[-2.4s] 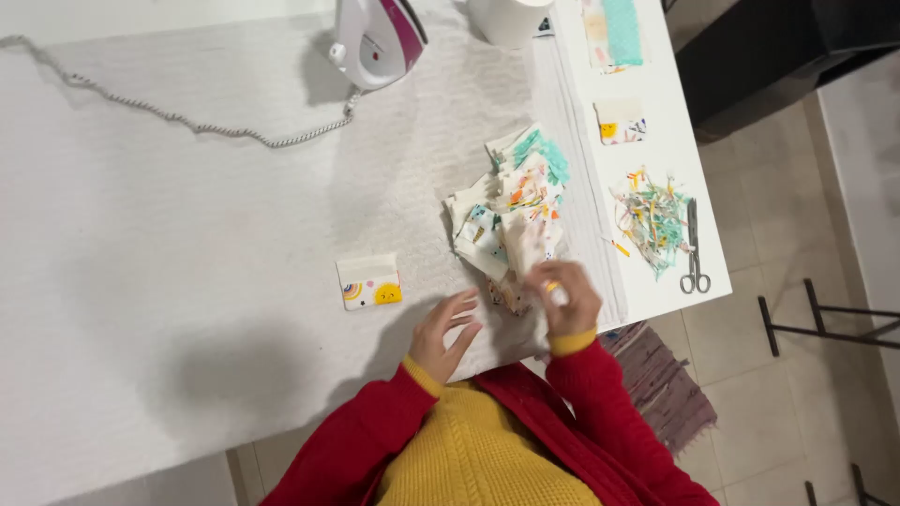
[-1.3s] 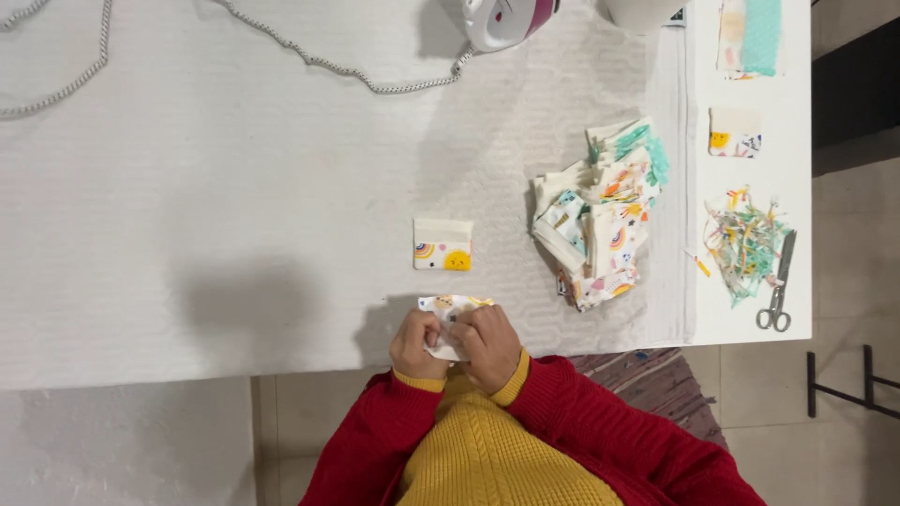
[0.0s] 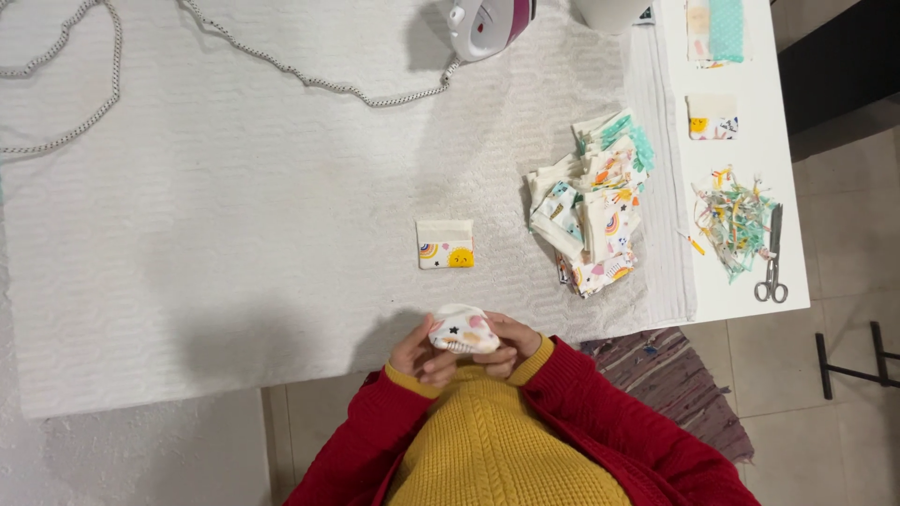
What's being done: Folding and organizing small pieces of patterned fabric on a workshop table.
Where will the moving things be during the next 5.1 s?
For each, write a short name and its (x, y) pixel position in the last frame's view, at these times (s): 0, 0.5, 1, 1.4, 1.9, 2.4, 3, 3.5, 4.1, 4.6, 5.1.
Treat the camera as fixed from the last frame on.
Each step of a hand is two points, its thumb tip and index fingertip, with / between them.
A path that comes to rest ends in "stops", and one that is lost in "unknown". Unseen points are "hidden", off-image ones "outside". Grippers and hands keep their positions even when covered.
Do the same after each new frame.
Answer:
fabric pouch with sun, orange cloud and star print: (463, 330) (468, 350) (479, 347) (470, 349) (462, 359) (457, 330) (459, 316) (467, 308) (473, 298) (474, 310) (473, 299)
left hand: (427, 317)/(456, 339) (423, 339)/(467, 354) (434, 344)/(468, 352) (440, 345)/(469, 350) (433, 325)/(464, 328) (442, 329)/(443, 313) (428, 317)/(432, 284) (445, 307)/(454, 289) (455, 318)/(452, 279) (453, 298)/(437, 251) (453, 300)/(449, 291)
right hand: (489, 321)/(475, 329) (501, 333)/(477, 354) (498, 316)/(468, 340) (496, 317)/(472, 338) (486, 360)/(489, 373) (472, 330)/(460, 334) (478, 308)/(475, 295) (490, 280)/(471, 281) (498, 268)/(495, 273) (482, 294)/(479, 285) (486, 293)/(489, 273)

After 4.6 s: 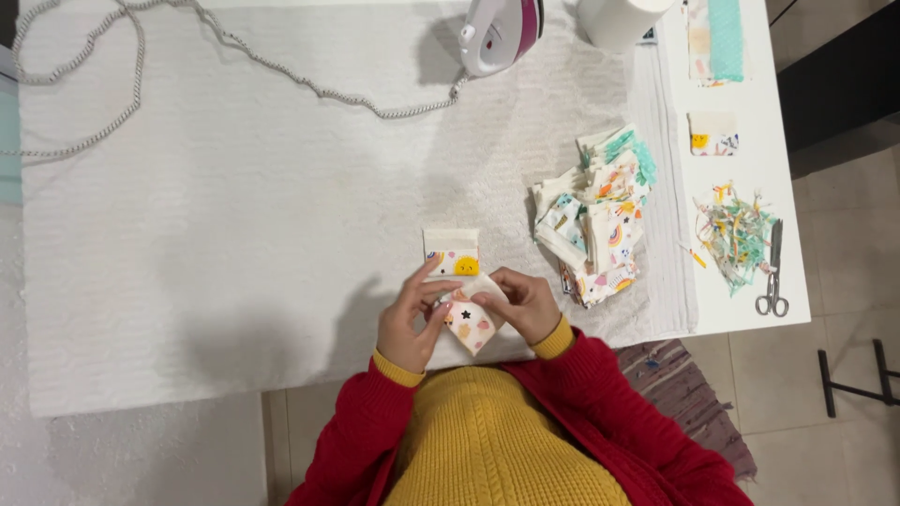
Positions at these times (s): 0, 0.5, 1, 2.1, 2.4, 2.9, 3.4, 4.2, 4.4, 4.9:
left hand: (451, 303)/(436, 257) (451, 305)/(447, 296) (451, 305)/(446, 296) (466, 313)/(462, 293) (463, 309)/(452, 287) (424, 281)/(424, 278) (461, 307)/(456, 293) (447, 298)/(445, 293) (445, 297)/(442, 293) (438, 294)/(442, 290)
right hand: (480, 300)/(477, 292) (484, 299)/(487, 280) (491, 297)/(502, 276) (487, 288)/(448, 270) (478, 294)/(458, 286) (480, 300)/(469, 295) (478, 298)/(455, 282) (479, 302)/(469, 297) (476, 301)/(468, 295) (496, 285)/(510, 263)

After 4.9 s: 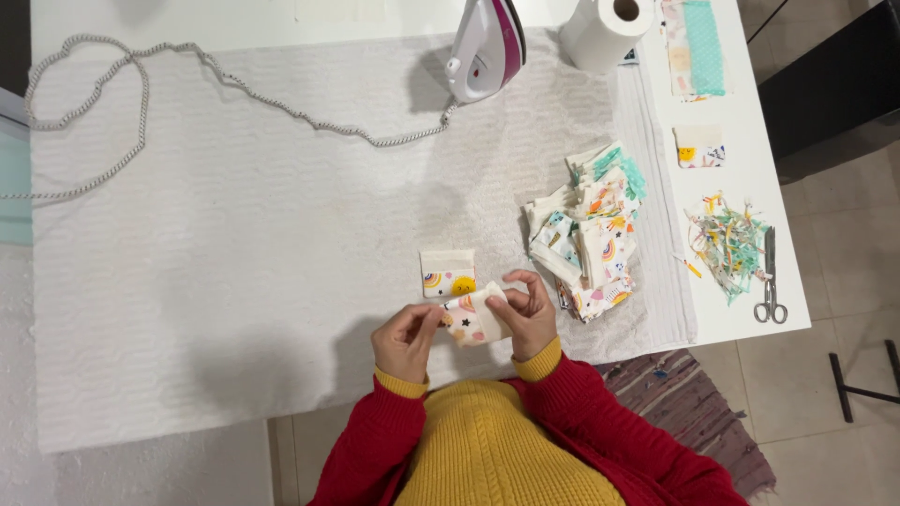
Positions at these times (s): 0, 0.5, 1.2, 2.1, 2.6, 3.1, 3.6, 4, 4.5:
fabric pouch with sun, orange cloud and star print: (475, 315) (475, 326) (464, 324) (463, 319) (495, 312) (493, 291) (488, 314) (501, 342) (493, 346)
metal scissors: (769, 280) (769, 280) (769, 280) (769, 280) (765, 271) (633, 361) (537, 390) (518, 390) (513, 386)
left hand: (436, 312)/(440, 308) (443, 313)/(447, 316) (448, 324)/(460, 316) (441, 307)/(450, 291) (474, 299)/(484, 282) (467, 283)/(486, 260) (460, 306)/(480, 291) (496, 338)/(507, 331) (474, 334)/(477, 324)
right hand: (494, 300)/(506, 278) (494, 299)/(491, 301) (490, 297)/(486, 293) (742, 271)/(762, 265) (740, 298)/(768, 298) (645, 363)/(628, 380) (548, 390)/(544, 417) (525, 383)/(522, 409) (521, 378)/(518, 403)

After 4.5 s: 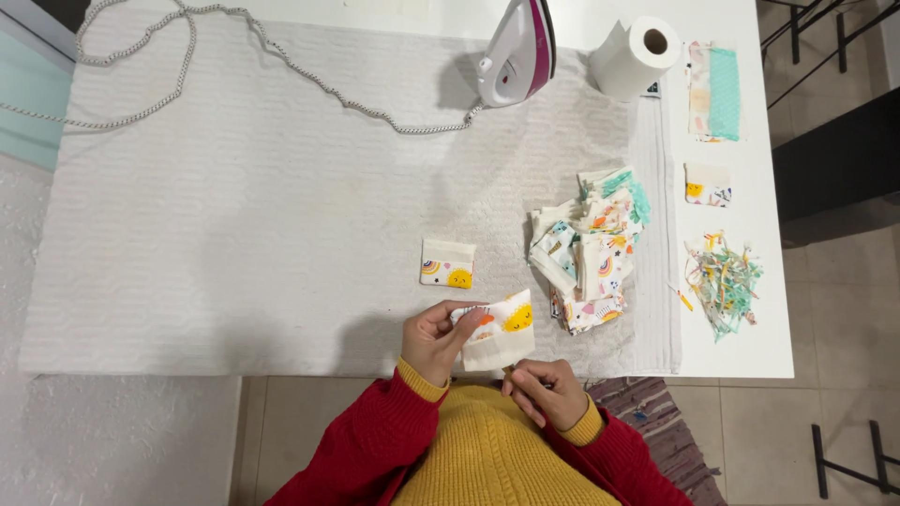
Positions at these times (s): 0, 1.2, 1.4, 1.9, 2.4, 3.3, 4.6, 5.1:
fabric pouch with sun, orange cloud and star print: (495, 332) (495, 326) (497, 326) (422, 294) (433, 300) (456, 271) stops
metal scissors: (510, 371) hidden hidden (477, 348) (495, 324) (508, 330) stops
fabric pouch with rainbow and blue raindrop print: (603, 266) (603, 266) (603, 266) (603, 266) (603, 266) (603, 266) (581, 296) (579, 297)
left hand: (479, 317)/(483, 309) (471, 309)/(486, 306) (475, 307)/(492, 302) (384, 286)/(403, 280) (394, 296)/(410, 289) (444, 273)/(441, 257) (566, 304)/(571, 297) (560, 308)/(565, 306)
right hand: (517, 370)/(510, 394) (512, 359)/(506, 383) (513, 360)/(507, 384) (499, 363)/(500, 367) (498, 356)/(499, 322) (453, 252)/(454, 239) (582, 314)/(593, 314) (585, 320)/(588, 317)

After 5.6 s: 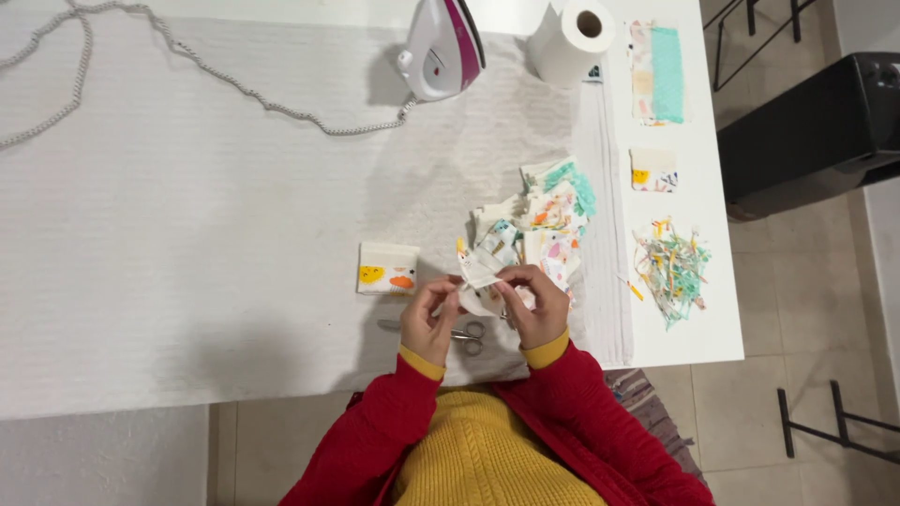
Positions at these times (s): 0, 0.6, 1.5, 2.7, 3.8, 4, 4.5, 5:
fabric pouch with rainbow and blue raindrop print: (485, 281) (372, 286) (340, 291) (365, 305) (368, 304) (364, 304) (384, 305) (381, 311)
left hand: (457, 296)/(459, 288) (380, 269)/(357, 283) (350, 274)/(322, 267) (333, 285)/(354, 308) (324, 285)/(352, 302) (323, 288)/(349, 300) (346, 326)/(374, 291) (341, 306)/(365, 284)
right hand: (498, 287)/(499, 279) (382, 293)/(381, 278) (350, 303)/(344, 293) (398, 301)/(377, 305) (405, 288)/(383, 324) (409, 289)/(373, 309) (413, 279)/(391, 306) (408, 280)/(389, 306)

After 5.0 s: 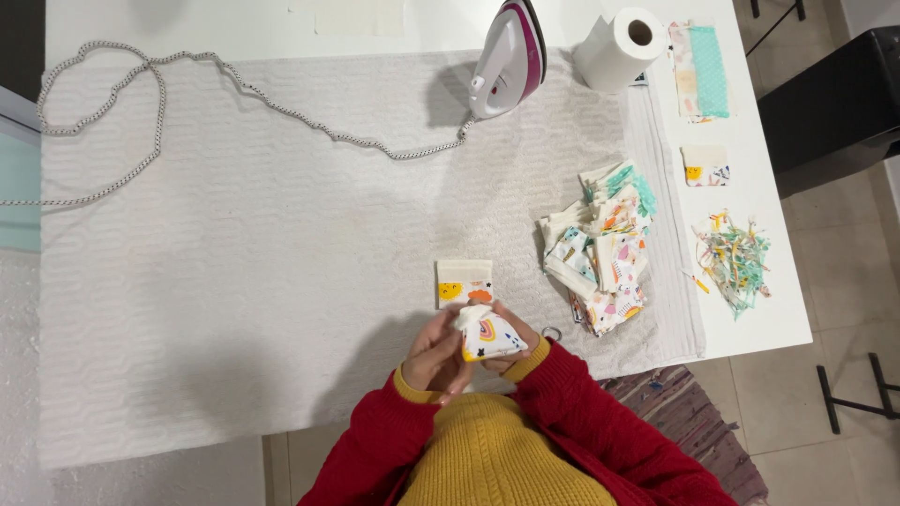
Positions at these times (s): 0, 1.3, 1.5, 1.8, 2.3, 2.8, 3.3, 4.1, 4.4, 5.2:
fabric pouch with rainbow and blue raindrop print: (488, 333) (452, 327) (452, 319) (447, 318) (450, 323) (450, 387) (455, 374) (451, 381) (456, 373) (465, 352)
left hand: (455, 332)/(474, 308) (462, 331)/(453, 310) (444, 318)/(447, 315) (434, 316)/(437, 304) (433, 312)/(444, 310) (449, 373)/(444, 367) (435, 358)/(450, 349) (434, 362)/(445, 363) (444, 363)/(446, 355) (443, 341)/(442, 343)
right hand: (499, 299)/(488, 327) (473, 335)/(465, 319) (469, 329)/(472, 308) (480, 317)/(470, 301) (482, 319)/(468, 298) (477, 388)/(473, 379) (484, 381)/(487, 351) (477, 410)/(469, 375) (485, 368)/(482, 365) (485, 335)/(472, 328)

